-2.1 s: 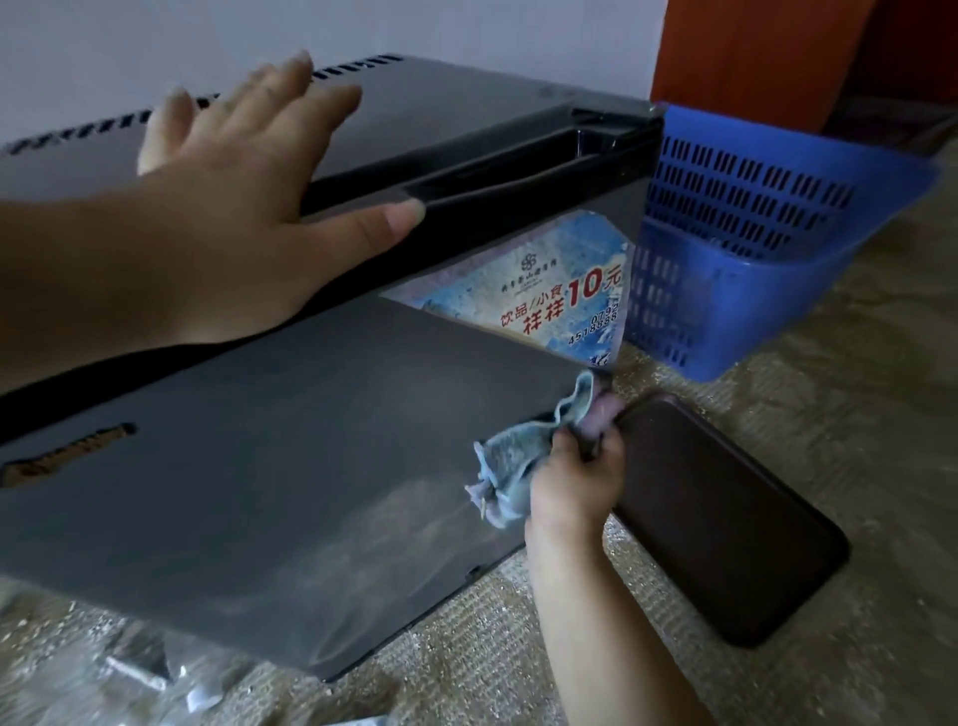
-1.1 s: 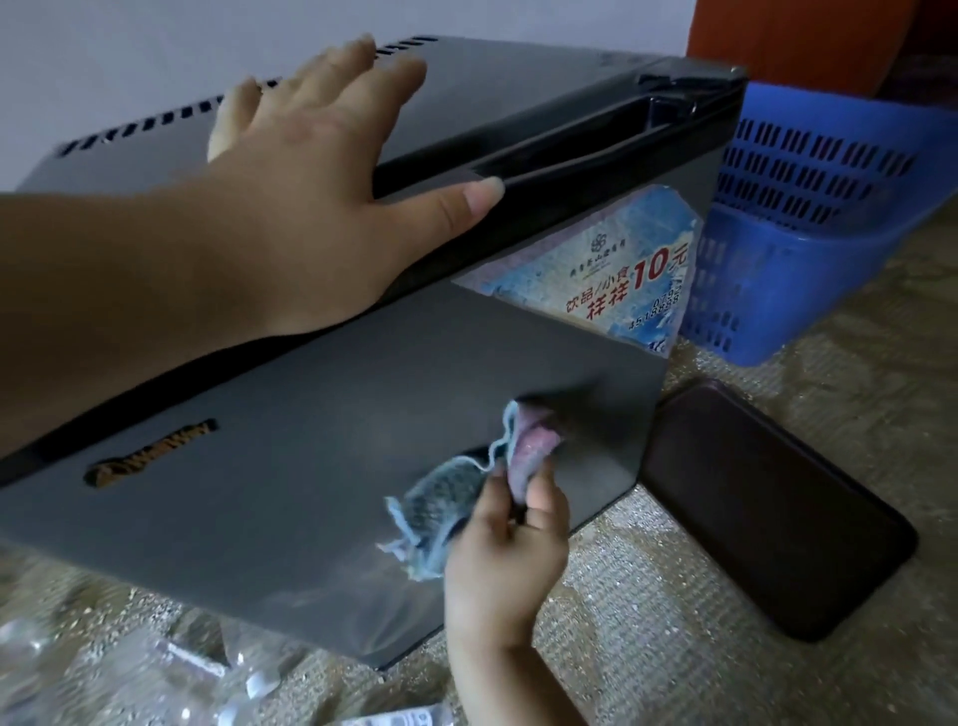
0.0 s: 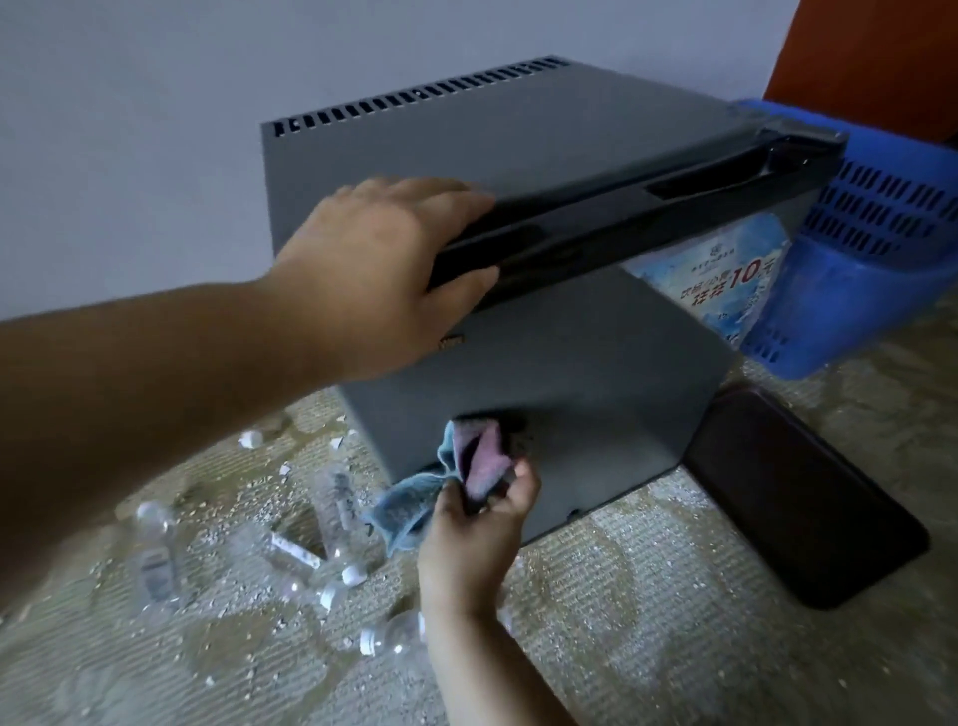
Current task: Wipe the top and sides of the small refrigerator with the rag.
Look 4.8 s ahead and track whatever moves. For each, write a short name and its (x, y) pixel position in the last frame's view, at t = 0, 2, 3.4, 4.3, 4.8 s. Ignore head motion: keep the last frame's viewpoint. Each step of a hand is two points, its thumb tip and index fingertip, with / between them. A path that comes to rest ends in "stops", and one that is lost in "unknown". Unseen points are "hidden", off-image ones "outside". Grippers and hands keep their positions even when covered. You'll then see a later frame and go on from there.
blue and pink rag: (446, 479) (418, 482) (300, 322) hidden hidden
left hand: (503, 264)/(497, 194) (400, 303)/(416, 260) (269, 292)/(311, 320) unknown
right hand: (456, 489)/(501, 449) (431, 473)/(460, 452) (268, 222)/(274, 186) unknown

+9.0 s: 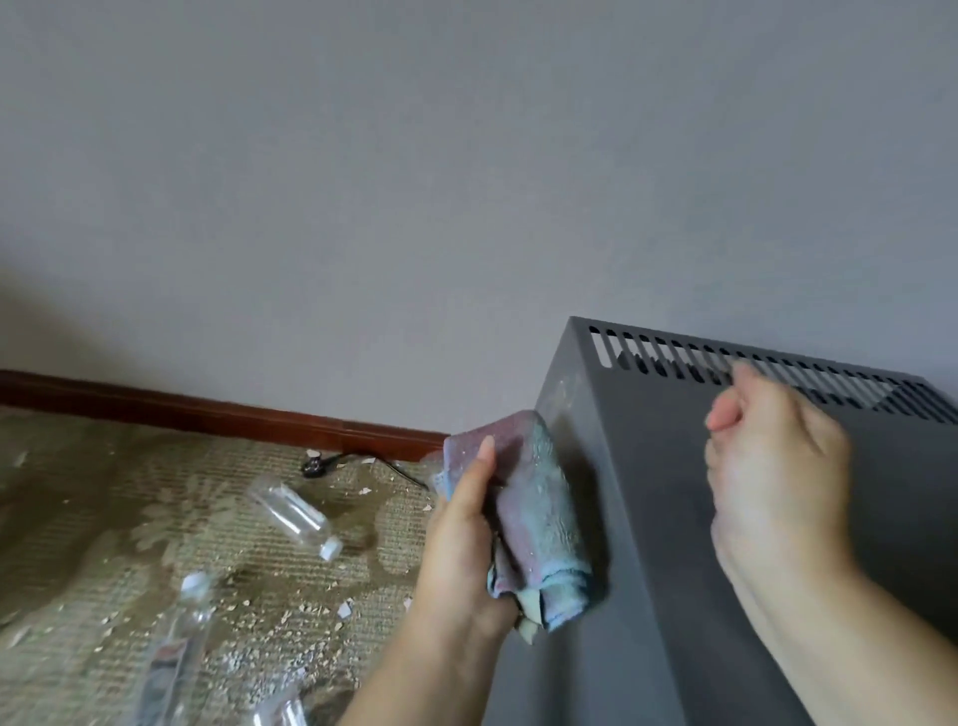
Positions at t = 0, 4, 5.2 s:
blue and pink rag: (524, 509) hidden (484, 498)

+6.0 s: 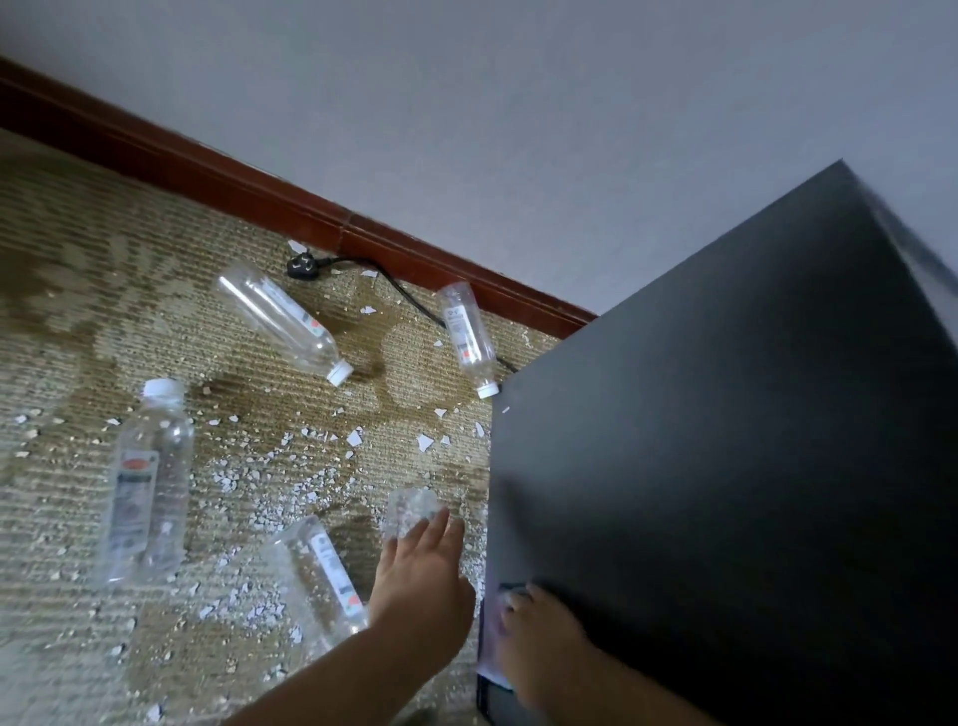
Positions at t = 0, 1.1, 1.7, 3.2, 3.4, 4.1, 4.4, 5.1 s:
blue and pink rag: (498, 636) (649, 676) (504, 708) outside outside outside outside outside
left hand: (465, 560)/(461, 491) (544, 686)/(558, 594) (475, 693)/(485, 638) outside outside outside outside outside
right hand: outside/(531, 672) outside/(607, 661) outside/(472, 712) outside outside unknown

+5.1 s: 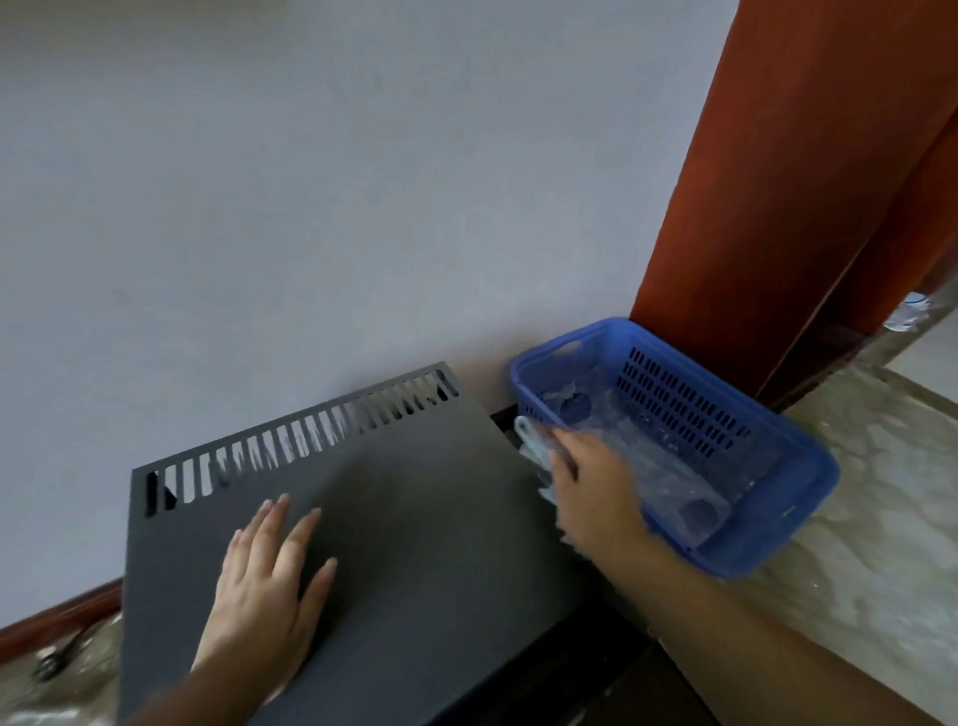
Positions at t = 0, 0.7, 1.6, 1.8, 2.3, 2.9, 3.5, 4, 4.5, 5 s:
blue and pink rag: (542, 457) (535, 461) (489, 401) (459, 403) (490, 420) (523, 465) (582, 522) (633, 663) (622, 656) (583, 592)
left hand: (326, 548)/(304, 521) (320, 546)/(301, 564) (492, 408)/(455, 377) (483, 413)/(455, 378) (490, 416)/(462, 382) (481, 414)/(454, 384) (472, 420)/(467, 392) (592, 476)/(564, 443) (584, 467)/(563, 436) (565, 444)/(548, 428)
right hand: (555, 445)/(551, 426) (529, 440)/(533, 451) (492, 385)/(478, 377) (459, 395)/(448, 386) (496, 420)/(487, 394) (523, 465)/(508, 440) (578, 511)/(570, 488) (598, 588)/(584, 573) (601, 604)/(589, 585) (596, 653)/(577, 619)

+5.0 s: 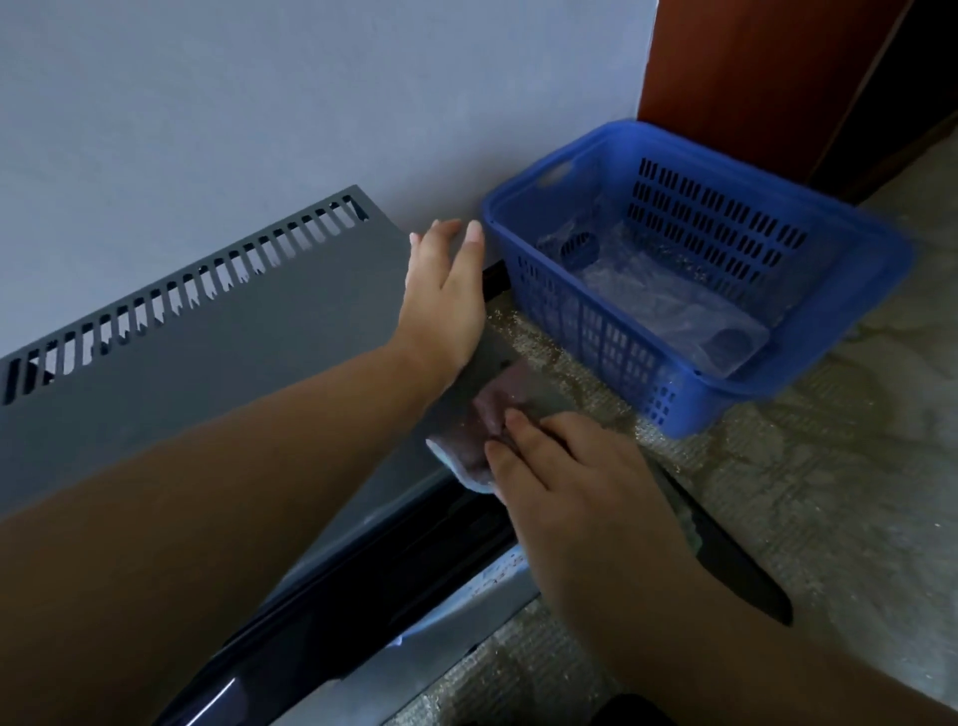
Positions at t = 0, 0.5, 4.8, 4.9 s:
blue and pink rag: (506, 419) (587, 388) hidden (678, 516)
left hand: (474, 230)/(465, 223) (533, 272)/(497, 227) (674, 332)/(645, 337) (644, 321)/(621, 314)
right hand: (517, 489)/(502, 453) (589, 336)/(570, 347) unknown

